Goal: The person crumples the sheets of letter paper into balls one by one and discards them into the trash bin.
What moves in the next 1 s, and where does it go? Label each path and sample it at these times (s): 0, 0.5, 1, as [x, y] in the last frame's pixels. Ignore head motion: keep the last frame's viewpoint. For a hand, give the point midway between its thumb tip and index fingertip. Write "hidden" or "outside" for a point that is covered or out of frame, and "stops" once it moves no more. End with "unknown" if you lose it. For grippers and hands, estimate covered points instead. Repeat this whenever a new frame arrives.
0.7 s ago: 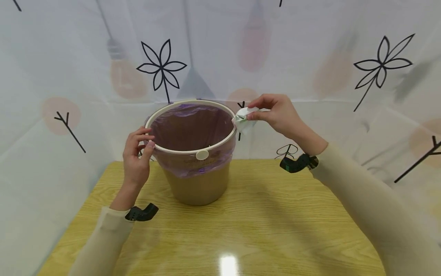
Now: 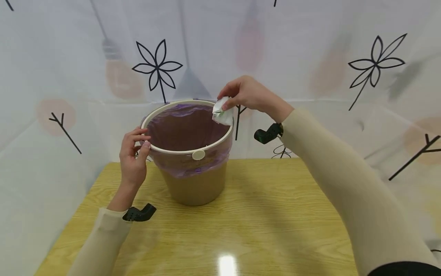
crumpled white paper ball: [223, 112] [208, 128] hidden
right hand: [226, 104] [213, 121] [213, 120]

